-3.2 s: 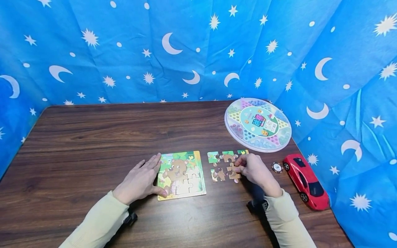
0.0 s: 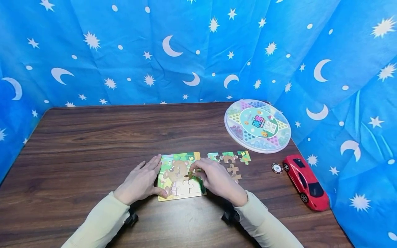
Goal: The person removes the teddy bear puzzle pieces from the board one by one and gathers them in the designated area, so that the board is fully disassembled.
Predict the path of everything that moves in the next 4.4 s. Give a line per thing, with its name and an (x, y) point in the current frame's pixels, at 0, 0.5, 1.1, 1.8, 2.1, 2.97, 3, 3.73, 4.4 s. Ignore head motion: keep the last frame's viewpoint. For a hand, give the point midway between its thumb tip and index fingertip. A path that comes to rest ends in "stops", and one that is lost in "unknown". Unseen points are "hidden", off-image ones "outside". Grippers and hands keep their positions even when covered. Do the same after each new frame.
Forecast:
green edge puzzle piece with bear arm: (192, 174) (229, 162) (251, 171) stops
right hand: (196, 172) (234, 156) (255, 166) (257, 166) (257, 167) (255, 167) (255, 167) (209, 166) (177, 180)

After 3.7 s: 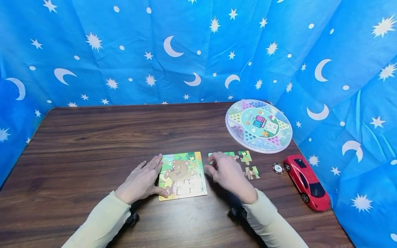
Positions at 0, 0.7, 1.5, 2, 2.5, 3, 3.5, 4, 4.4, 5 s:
corner puzzle piece with bear foot: (169, 189) (169, 189) (170, 189) (170, 189) (170, 189) (170, 189) (168, 190) (208, 183) (224, 198) (223, 197)
right hand: (209, 165) (178, 179) (175, 187) (175, 187) (175, 187) (175, 188) (176, 188) (214, 181) (229, 192) (227, 191)

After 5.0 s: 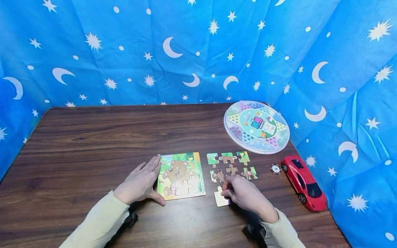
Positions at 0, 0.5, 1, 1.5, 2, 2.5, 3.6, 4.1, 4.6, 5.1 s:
puzzle piece with pink bear belly: (181, 189) (181, 189) (181, 189) (181, 189) (181, 189) (180, 190) (182, 189) (192, 183) (239, 190) (239, 193)
right hand: (226, 191) (226, 193) (225, 192) (221, 187) (190, 184) (184, 190) (185, 188) (201, 182) (245, 187) (246, 189)

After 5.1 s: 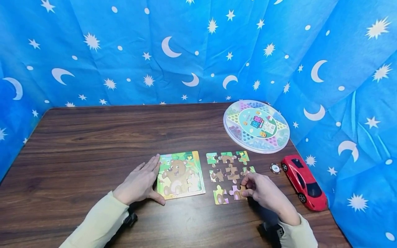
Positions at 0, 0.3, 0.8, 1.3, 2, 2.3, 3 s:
right hand: (245, 189) (245, 188) (245, 189) (236, 181) (196, 184) stops

